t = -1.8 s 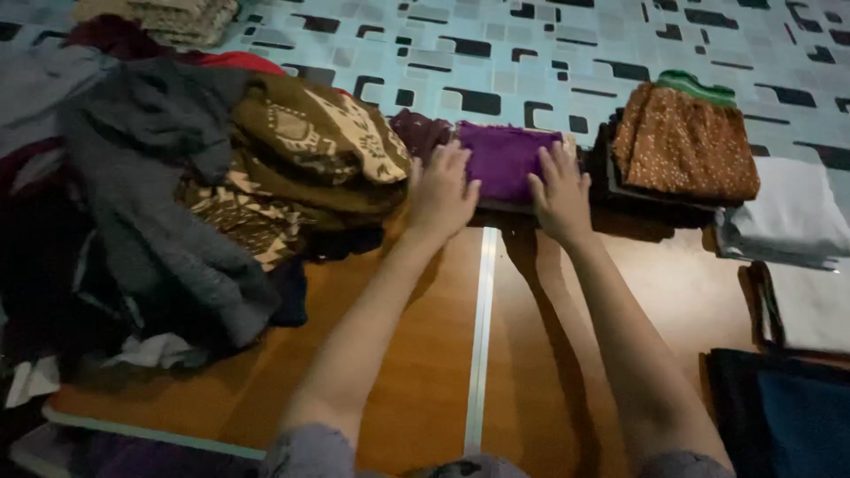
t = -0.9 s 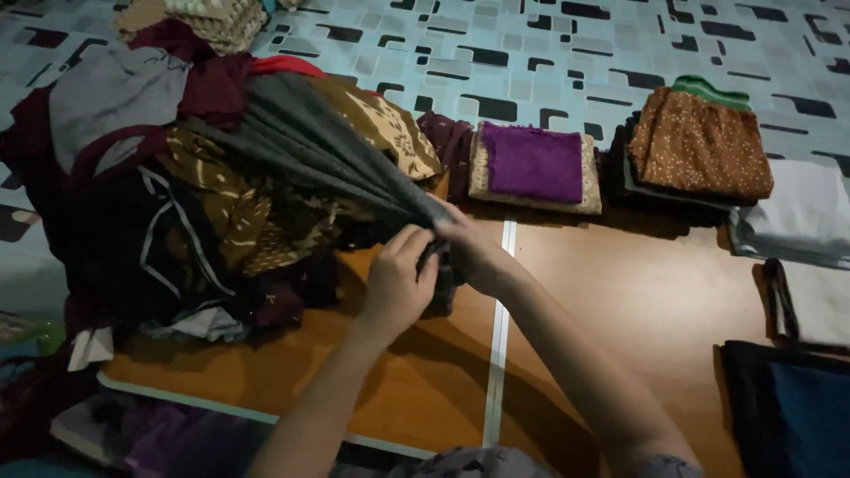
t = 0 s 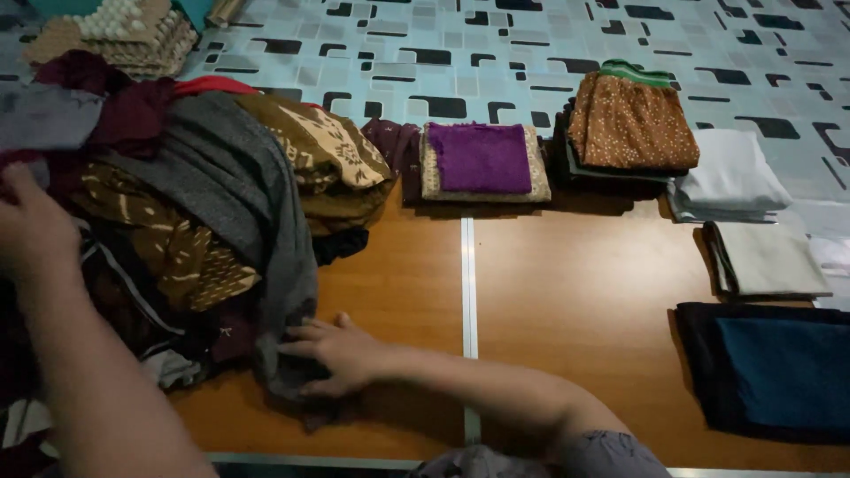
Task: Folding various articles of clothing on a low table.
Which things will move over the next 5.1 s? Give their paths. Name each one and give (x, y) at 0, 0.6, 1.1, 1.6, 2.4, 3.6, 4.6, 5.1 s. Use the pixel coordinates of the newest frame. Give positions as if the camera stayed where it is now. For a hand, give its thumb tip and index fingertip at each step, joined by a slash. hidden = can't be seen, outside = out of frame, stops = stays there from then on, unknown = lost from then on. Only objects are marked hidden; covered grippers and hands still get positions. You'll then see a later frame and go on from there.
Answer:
gray printed shirt with maroon sleeves: (46, 122) (382, 238) (514, 271) (502, 270) (458, 272) (476, 269) (584, 265) (552, 282)
dark heather gray garment: (239, 186) (264, 182) (301, 176) stops
plain maroon garment: (133, 113) (241, 186) (314, 203) (385, 249) (332, 237) (184, 204) stops
left hand: (18, 175)/(2, 177) (465, 342)/(474, 312) (348, 297)/(314, 251) (365, 251)/(354, 260) (255, 202)/(245, 185) (380, 283)/(372, 279) (490, 348)/(498, 284) (362, 230)/(345, 199)
right hand: (308, 394)/(280, 344) (469, 224)/(424, 234) (565, 252)/(559, 256) (517, 281)/(529, 240) (533, 276)/(534, 258) (571, 255)/(564, 241) (623, 248)/(588, 237) (746, 241)/(710, 221)

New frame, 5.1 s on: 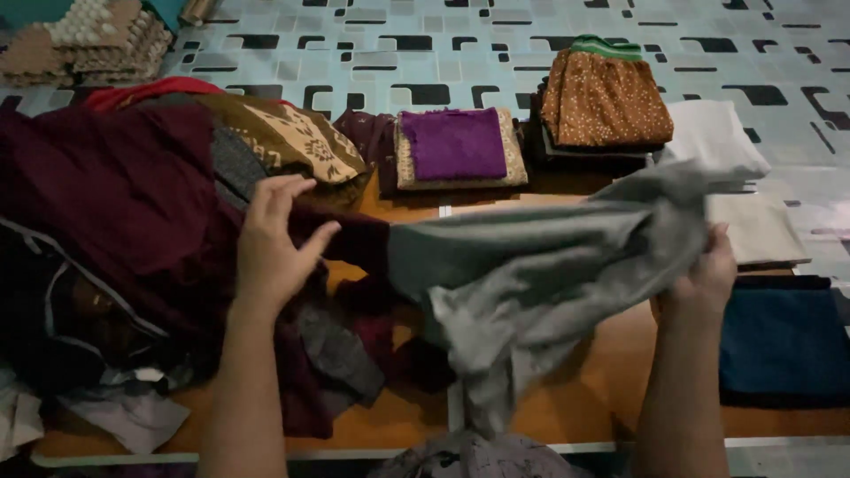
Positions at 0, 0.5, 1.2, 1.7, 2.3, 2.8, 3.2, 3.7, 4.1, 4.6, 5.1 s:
gray printed shirt with maroon sleeves: (531, 272) (498, 275) (500, 271) (499, 273) (483, 267) (475, 286) (466, 287) (467, 287) (472, 278) (484, 270) (500, 280)
dark heather gray garment: (234, 166) (234, 166) (251, 185) stops
left hand: (332, 229)/(313, 198) (426, 347)/(388, 307) (275, 343)/(272, 337) (353, 318)/(326, 306) (257, 296)/(250, 281) (248, 288)/(242, 269) (276, 302)/(276, 278) (280, 309)/(266, 301) (198, 303)/(197, 285) (180, 321)/(172, 270) (290, 302)/(280, 272)
right hand: (723, 222)/(687, 204) (459, 378)/(468, 296) (538, 326)/(540, 274) (507, 338)/(555, 281) (650, 314)/(653, 290) (687, 280)/(692, 253) (615, 277)/(624, 276) (603, 270)/(632, 265) (722, 243)/(716, 252) (766, 282)/(780, 272) (744, 281)/(747, 268)

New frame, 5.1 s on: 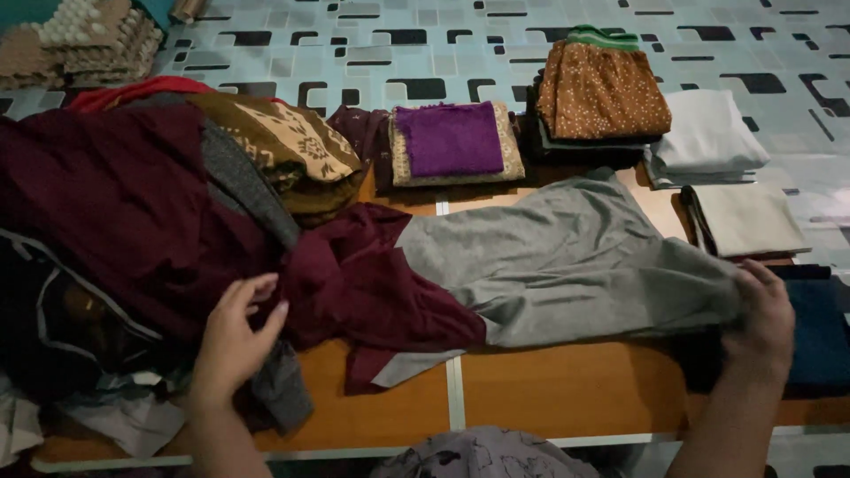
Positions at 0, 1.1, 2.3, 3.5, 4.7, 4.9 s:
gray printed shirt with maroon sleeves: (498, 276) (500, 278) (487, 287) (469, 286) (538, 345) (555, 330)
left hand: (286, 304)/(275, 273) (264, 261)/(243, 244) unknown
right hand: (745, 272)/(747, 259) (763, 282)/(760, 270) (773, 225)/(773, 222) (609, 188)/(613, 183) unknown

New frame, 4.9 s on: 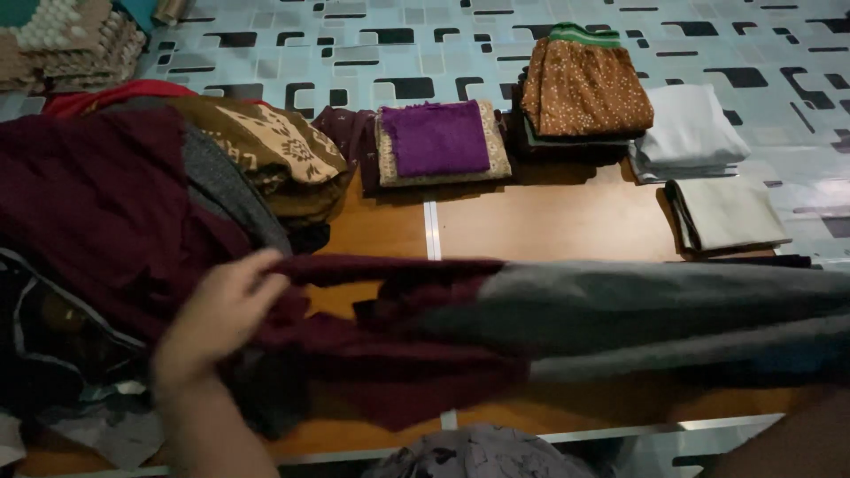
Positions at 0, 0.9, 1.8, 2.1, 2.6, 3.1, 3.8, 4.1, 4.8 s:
gray printed shirt with maroon sleeves: (545, 323) (557, 310) (552, 312) (553, 313) (529, 311) (511, 322) (498, 323) stops
left hand: (283, 282)/(298, 276) (336, 279)/(330, 264) (329, 250)/(301, 228) (330, 240)/(320, 229) (251, 245)/(228, 207) (207, 311)/(187, 299) (235, 344)/(242, 332) (219, 363)/(219, 356) (261, 300)/(246, 297)

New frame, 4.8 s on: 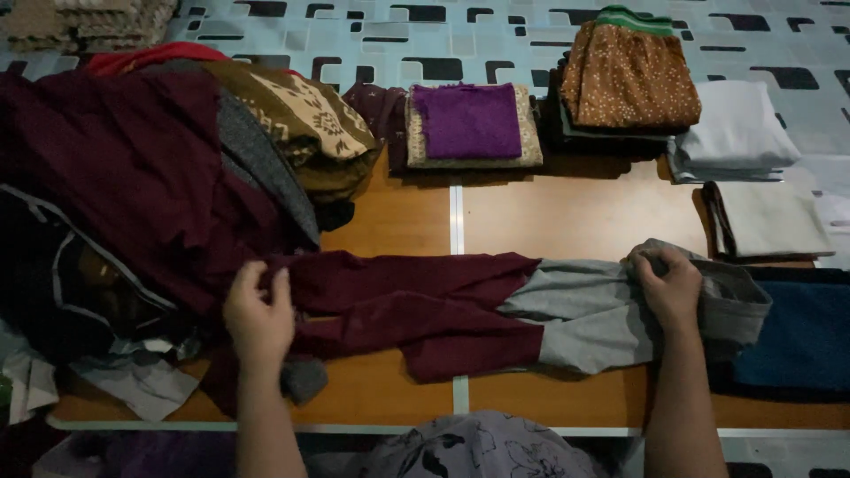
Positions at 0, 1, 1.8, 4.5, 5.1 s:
gray printed shirt with maroon sleeves: (518, 312) (511, 311) (510, 313) (468, 263) (467, 262)
left hand: (279, 272)/(266, 268) (257, 289)/(223, 273) (271, 273)/(255, 256) (261, 468)/(252, 474) (389, 196)/(390, 180)
right hand: (638, 257)/(643, 253) (639, 258)/(637, 257) (639, 259)/(641, 255) (684, 319)/(684, 310) (582, 237)/(606, 208)

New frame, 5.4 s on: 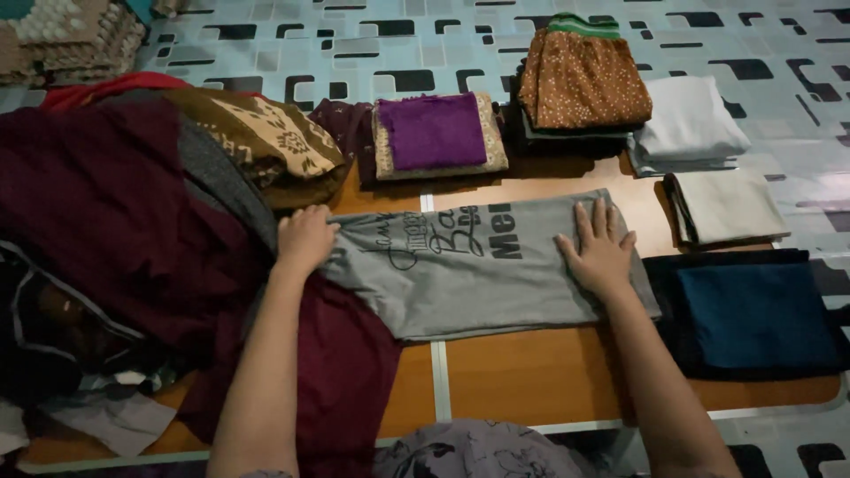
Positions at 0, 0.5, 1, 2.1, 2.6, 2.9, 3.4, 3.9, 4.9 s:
left hand: (338, 227)/(325, 224) (413, 258)/(398, 222) (391, 256)/(362, 212) (329, 291)/(294, 289) (328, 291)/(295, 286) (320, 291)/(294, 288) (408, 255)/(397, 224) (368, 240)/(338, 209) (437, 338)/(432, 327)
right hand: (560, 238)/(581, 204) (538, 228)/(562, 193) (481, 230)/(503, 191) (568, 224)/(590, 192) (569, 222)/(592, 190) (570, 224)/(593, 192) (447, 243)/(460, 201) (573, 227)/(592, 194) (463, 340)/(458, 324)

